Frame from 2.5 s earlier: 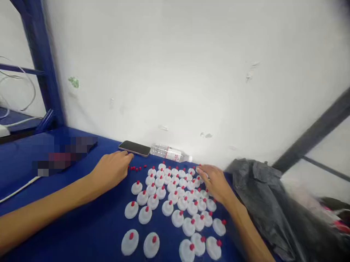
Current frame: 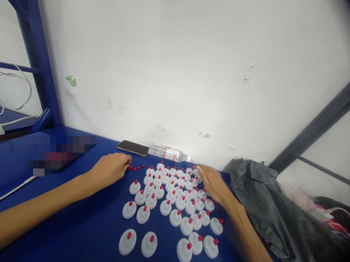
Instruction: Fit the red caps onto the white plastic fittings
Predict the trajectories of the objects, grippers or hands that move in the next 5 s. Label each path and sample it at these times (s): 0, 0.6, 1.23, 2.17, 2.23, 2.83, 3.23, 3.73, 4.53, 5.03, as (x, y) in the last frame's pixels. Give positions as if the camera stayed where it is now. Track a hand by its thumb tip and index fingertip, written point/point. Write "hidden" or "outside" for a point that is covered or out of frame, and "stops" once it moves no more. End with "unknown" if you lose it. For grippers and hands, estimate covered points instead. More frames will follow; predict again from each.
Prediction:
white plastic fitting: hidden (193, 170) (182, 177) (161, 179) (161, 178) (224, 171) (219, 179) hidden hidden hidden
white plastic fitting: hidden hidden hidden hidden hidden hidden hidden hidden (202, 181) (200, 174)
left hand: (126, 163)/(128, 166) (124, 165)/(127, 167) (143, 166)/(148, 163) (152, 179)/(145, 195) (150, 175)/(142, 190) (134, 154)/(134, 157) (126, 157)/(129, 157) (120, 160)/(121, 165) (125, 161)/(124, 166) (143, 166)/(145, 164)

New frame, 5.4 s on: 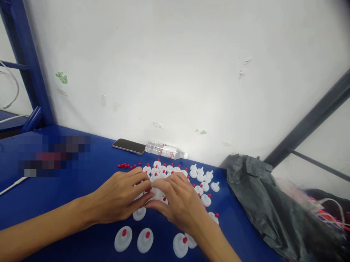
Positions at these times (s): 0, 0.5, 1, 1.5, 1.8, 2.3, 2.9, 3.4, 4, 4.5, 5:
white plastic fitting: (206, 200) (206, 200) (206, 200) (206, 200) (206, 200) (206, 200) (206, 200) (206, 199) (187, 177) (161, 195) (196, 179)
white plastic fitting: (157, 194) (207, 168) (201, 174) hidden hidden hidden hidden hidden hidden hidden hidden
white plastic fitting: hidden hidden hidden (205, 177) (194, 175) (159, 193) (203, 185) hidden hidden hidden hidden
small red cap: (209, 195) (209, 195) (209, 195) (209, 195) (209, 195) (209, 195) (209, 195) (209, 195) (181, 175) hidden hidden
left hand: (148, 193)/(149, 193) (134, 161)/(128, 171) (130, 171)/(124, 175) (132, 163)/(127, 167) (140, 172)/(137, 177) (143, 197)/(142, 209) (133, 169)/(127, 175) (135, 170)/(131, 173) (138, 164)/(138, 168) (149, 197)/(149, 202) (145, 177)/(133, 193)
right hand: (148, 198)/(153, 186) (200, 165)/(201, 164) (198, 172)/(198, 174) (202, 172)/(203, 173) (186, 172)/(184, 169) (155, 195)/(155, 188) (200, 178)/(202, 182) (208, 200)/(206, 196) (182, 178)/(181, 172) (153, 201)/(151, 190) (171, 182)/(162, 173)

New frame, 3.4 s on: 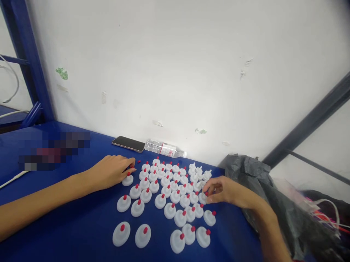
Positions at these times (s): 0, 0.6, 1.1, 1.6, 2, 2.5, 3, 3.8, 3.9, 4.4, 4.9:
white plastic fitting: (209, 218) (209, 218) (209, 218) (209, 218) (209, 218) (209, 218) (211, 218) (160, 222) (158, 226) (163, 205) (203, 169)
white plastic fitting: (203, 197) (185, 175) (159, 192) (194, 177) (216, 167) (207, 194) stops
small red cap: (213, 213) (213, 213) (213, 213) (213, 213) (213, 213) (213, 213) (213, 210) (158, 208) (156, 213) hidden hidden
small red cap: (207, 194) (179, 173) hidden hidden hidden hidden hidden hidden hidden hidden hidden
left hand: (134, 168)/(130, 170) (137, 162)/(137, 165) (148, 194)/(147, 198) (144, 174)/(131, 189) (137, 165)/(133, 167) (137, 174)/(133, 177) (131, 165)/(133, 166) unknown
right hand: (205, 198)/(204, 194) (180, 176)/(180, 170) (151, 198)/(150, 187) (169, 180)/(161, 171) (208, 165)/(211, 166) (209, 193)/(209, 191) (214, 220)/(210, 216) (151, 225)/(167, 195) (148, 231)/(166, 199) (152, 222)/(164, 202) (199, 170)/(199, 168)

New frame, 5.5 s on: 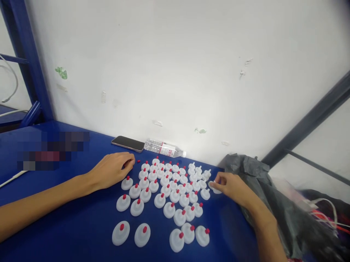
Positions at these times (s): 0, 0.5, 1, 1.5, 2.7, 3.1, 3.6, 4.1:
white plastic fitting: (127, 183) (127, 183) (127, 183) (128, 183) (147, 175) (219, 191) (212, 203) (212, 203)
left hand: (134, 161)/(131, 168) (132, 166)/(133, 169) (133, 161)/(134, 166) (136, 175)/(124, 183) (139, 166)/(131, 181) (133, 161)/(125, 168) (131, 169)/(129, 169) (133, 197)/(126, 195)
right hand: (211, 182)/(217, 187) (210, 172)/(213, 180) (206, 173)/(207, 181) (203, 173)/(206, 181) (144, 180)/(145, 162) (218, 186)/(220, 190) unknown

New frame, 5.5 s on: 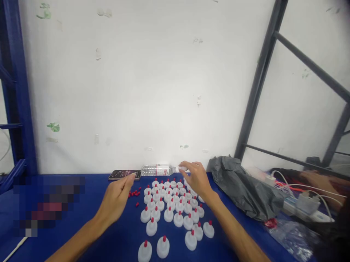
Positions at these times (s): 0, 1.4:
white plastic fitting: (183, 169) (201, 169)
left hand: (134, 176)/(130, 191) (136, 197)/(136, 200)
right hand: (180, 170)/(178, 167) (200, 167)/(199, 169)

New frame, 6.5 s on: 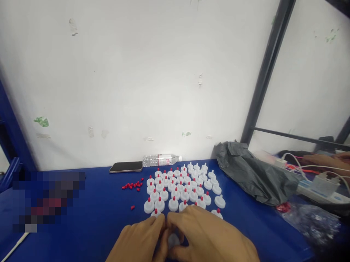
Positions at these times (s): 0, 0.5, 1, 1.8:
white plastic fitting: hidden hidden (202, 189) (236, 203)

